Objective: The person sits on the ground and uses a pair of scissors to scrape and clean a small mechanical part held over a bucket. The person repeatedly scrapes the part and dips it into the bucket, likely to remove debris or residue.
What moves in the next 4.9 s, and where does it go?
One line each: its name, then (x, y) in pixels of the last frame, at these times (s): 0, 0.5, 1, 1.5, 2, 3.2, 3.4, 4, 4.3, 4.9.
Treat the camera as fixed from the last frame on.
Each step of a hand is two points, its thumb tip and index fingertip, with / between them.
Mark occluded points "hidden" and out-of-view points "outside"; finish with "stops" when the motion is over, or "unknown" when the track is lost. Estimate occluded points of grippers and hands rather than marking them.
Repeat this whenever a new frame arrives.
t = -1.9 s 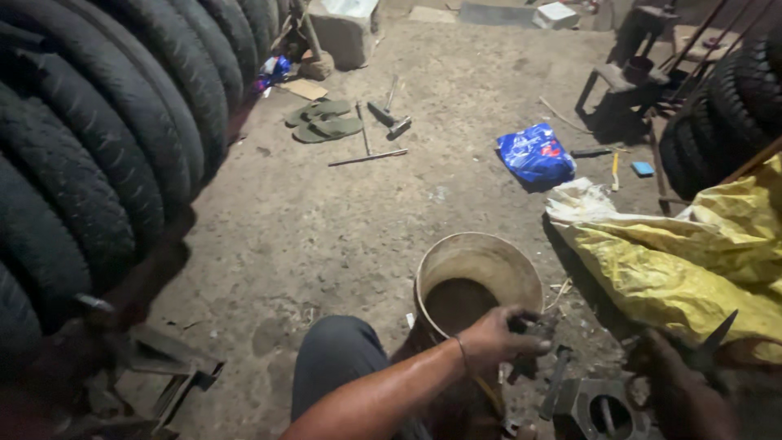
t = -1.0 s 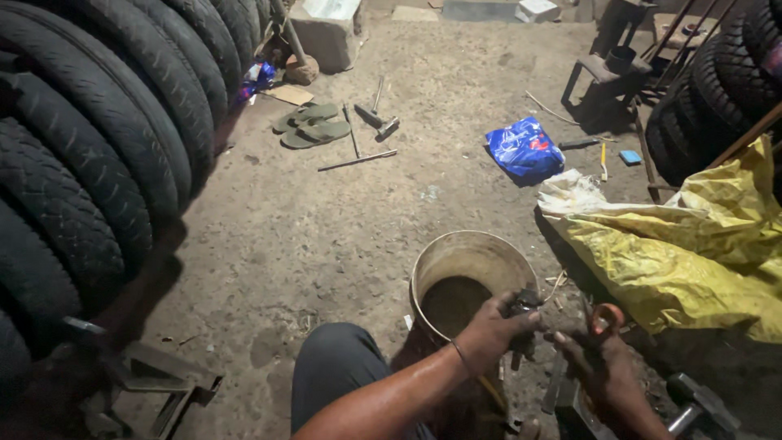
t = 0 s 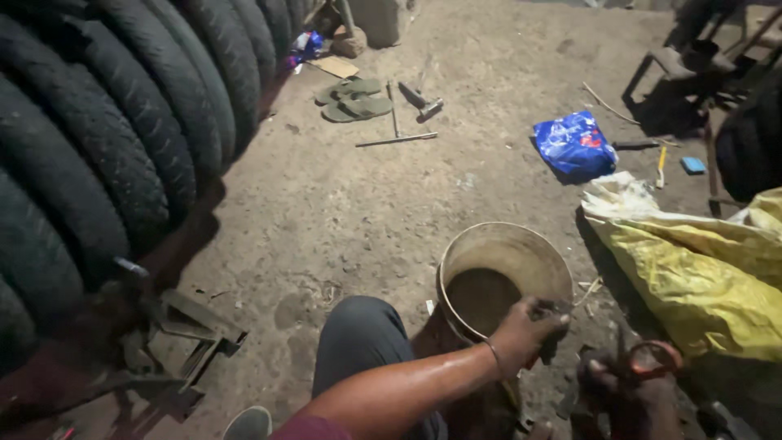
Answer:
small dark metal gear shaft: (549, 323) (559, 333) (564, 350) (529, 277) (551, 317) (535, 294) (525, 281) (530, 313) (490, 271) (516, 267)
orange-handled scissors: (628, 367) (687, 358) (740, 379) (778, 362) (615, 343) (607, 363) (563, 362) outside (685, 331) outside
left hand: (561, 312)/(563, 311) (576, 322)/(578, 329) (576, 364)/(566, 341) (550, 275)/(541, 261) (567, 324)/(562, 309) (551, 301)/(543, 287) (535, 283)/(531, 274) (552, 321)/(545, 305) (509, 273)/(503, 266) (530, 281)/(525, 254)
right hand: (604, 372)/(605, 371) (647, 355)/(648, 343) (734, 336)/(716, 347) (736, 346)/(714, 354) (600, 340)/(600, 337) (582, 363)/(582, 362) (563, 359)/(561, 369) (774, 350)/(767, 355) (647, 314)/(651, 308) (752, 319)/(717, 321)

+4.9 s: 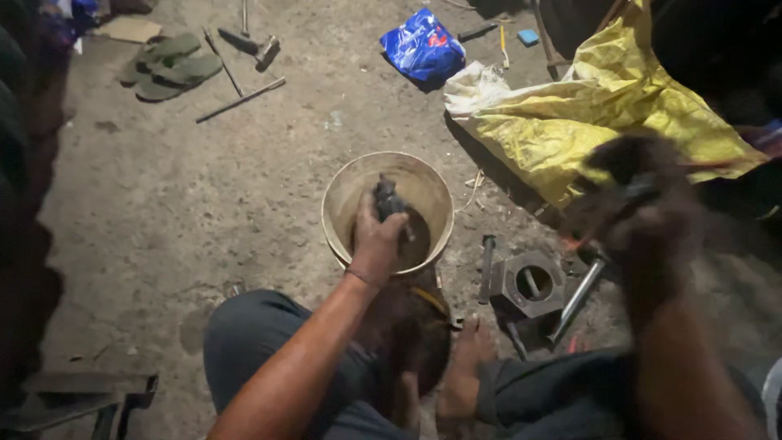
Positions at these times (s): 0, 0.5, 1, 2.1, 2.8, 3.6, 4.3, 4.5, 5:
small dark metal gear shaft: (389, 204) (432, 229) (441, 245) (444, 247) (443, 243) (446, 242) (450, 262) (443, 254) (397, 220)
orange-handled scissors: (623, 205) (568, 224) (551, 249) (528, 279) (532, 249) (479, 235) (546, 215) (529, 223) (520, 219)
left hand: (404, 213)/(394, 188) (444, 245)/(446, 208) (465, 262)/(443, 222) (457, 253)/(462, 228) (461, 260)/(453, 221) (449, 258)/(447, 224) (467, 280)/(470, 264) (461, 263)/(449, 236) (408, 209)/(403, 203)
right hand: (579, 175)/(559, 187) (509, 226)/(496, 222) (489, 250)/(489, 233) (471, 258)/(478, 251) (486, 243)/(494, 244) (466, 247)/(467, 242) (525, 222)/(521, 230) (507, 243)/(508, 245) (498, 242)/(498, 241)

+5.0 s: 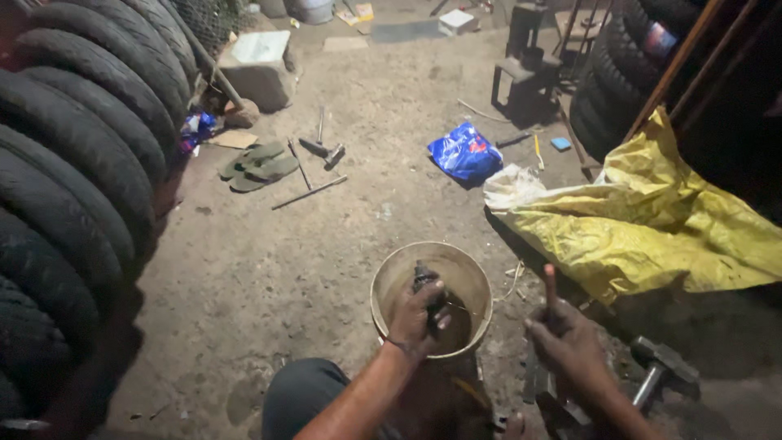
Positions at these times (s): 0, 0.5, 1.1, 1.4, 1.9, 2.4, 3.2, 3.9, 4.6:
small dark metal gear shaft: (429, 293) (471, 300) (474, 314) (475, 320) (484, 319) (465, 290) (442, 297) (445, 286) (461, 314)
orange-handled scissors: (550, 299) (574, 288) (499, 303) (508, 300) (536, 307) (555, 271) (559, 285) (599, 269) (530, 306)
left hand: (439, 284)/(435, 277) (486, 314)/(482, 296) (485, 307)/(487, 300) (481, 303)/(488, 312) (505, 344)/(481, 311) (485, 311)/(466, 292) (443, 291)/(463, 279) (457, 277)/(456, 272) (477, 316)/(461, 306)
right hand: (528, 322)/(528, 320) (552, 299)/(549, 314) (498, 330)/(497, 313) (513, 324)/(514, 317) (526, 327)/(530, 320) (525, 300)/(530, 301) (533, 302)/(537, 297) (566, 290)/(571, 300) (516, 312)/(525, 288)

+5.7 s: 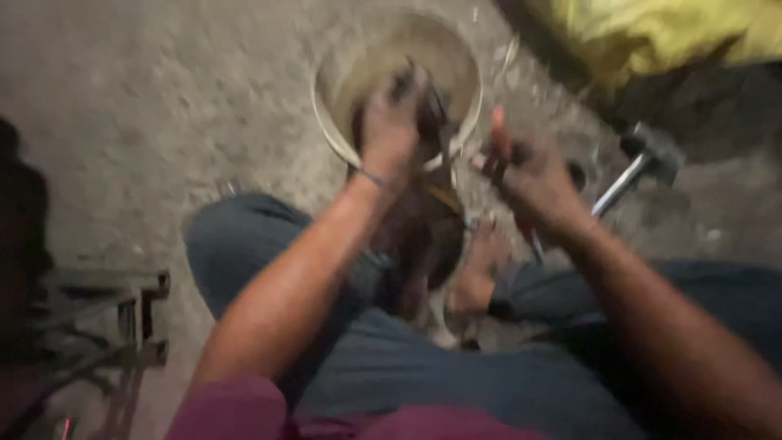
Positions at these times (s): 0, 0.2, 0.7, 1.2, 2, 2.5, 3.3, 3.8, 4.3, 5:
small dark metal gear shaft: (423, 104) (423, 121) (434, 146) (415, 138) (456, 137) (419, 132) (440, 127) (406, 117) (399, 116) (423, 125)
orange-handled scissors: (501, 149) (544, 122) (550, 126) (545, 135) (569, 104) (512, 139) (553, 121) (513, 149) (534, 145) (631, 123)
left hand: (422, 80)/(430, 78) (398, 91)/(427, 92) (429, 100)/(447, 127) (409, 99)/(431, 118) (477, 143)/(453, 125) (443, 119)/(430, 115) (462, 136)/(459, 130) (424, 118)/(410, 113) (421, 117)/(404, 110) (439, 143)/(424, 122)
right hand: (482, 163)/(488, 172) (508, 133)/(508, 136) (513, 130)/(520, 143) (515, 142)/(519, 152) (530, 125)/(531, 124) (499, 155)/(501, 134) (520, 129)/(513, 131) (496, 137)/(481, 130) (516, 128)/(499, 134) (597, 121)/(578, 171)

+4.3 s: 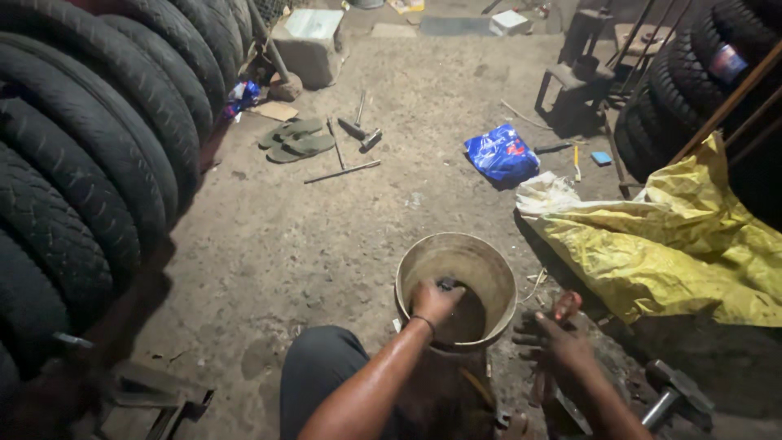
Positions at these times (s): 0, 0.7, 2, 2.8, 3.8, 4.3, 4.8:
small dark metal gear shaft: (446, 286) (465, 296) (544, 319) (485, 299) (508, 318) (513, 313) (512, 321)
orange-handled scissors: (555, 330) (630, 326) (708, 349) (659, 313) (608, 336) (607, 340) (593, 340)
left hand: (463, 290)/(450, 283) (477, 313)/(466, 295) (568, 329)/(560, 318) (505, 314)/(498, 307) (521, 337)/(529, 305) (523, 336)/(532, 309) (530, 344)/(533, 320)
right hand: (540, 313)/(526, 315) (603, 319)/(593, 359) (677, 323)/(643, 333) (634, 295)/(591, 320) (550, 322)/(547, 316) (554, 325)/(552, 333) (549, 328)/(545, 334)

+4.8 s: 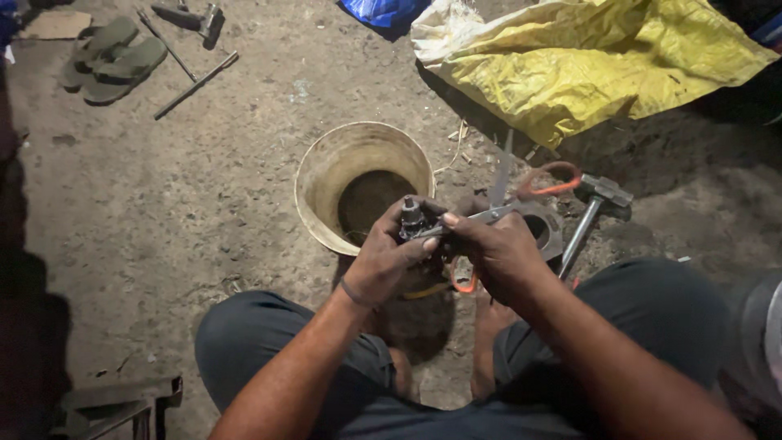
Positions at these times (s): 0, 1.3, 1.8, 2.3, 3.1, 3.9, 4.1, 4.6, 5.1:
small dark metal gear shaft: (414, 222) (404, 218) (404, 226) (402, 230) (422, 246) (406, 219) (400, 211) (407, 213) (424, 224)
orange-handled scissors: (499, 214) (441, 239) (479, 216) (492, 205) (454, 231) (535, 207) (515, 208) (571, 196) (530, 226)
left hand: (436, 242)/(437, 212) (409, 200)/(418, 199) (399, 197)/(409, 187) (401, 204)/(407, 207) (417, 210)/(416, 216) (407, 226)/(403, 189) (406, 215)/(407, 191) (423, 219)/(417, 198) (433, 238)/(435, 208)
right hand: (452, 218)/(452, 223) (430, 241)/(433, 237) (457, 232)/(457, 226) (454, 237)/(472, 203) (424, 261)/(430, 263) (476, 260)/(478, 231) (485, 221)/(475, 246) (523, 183)/(503, 195) (473, 223)/(471, 214)

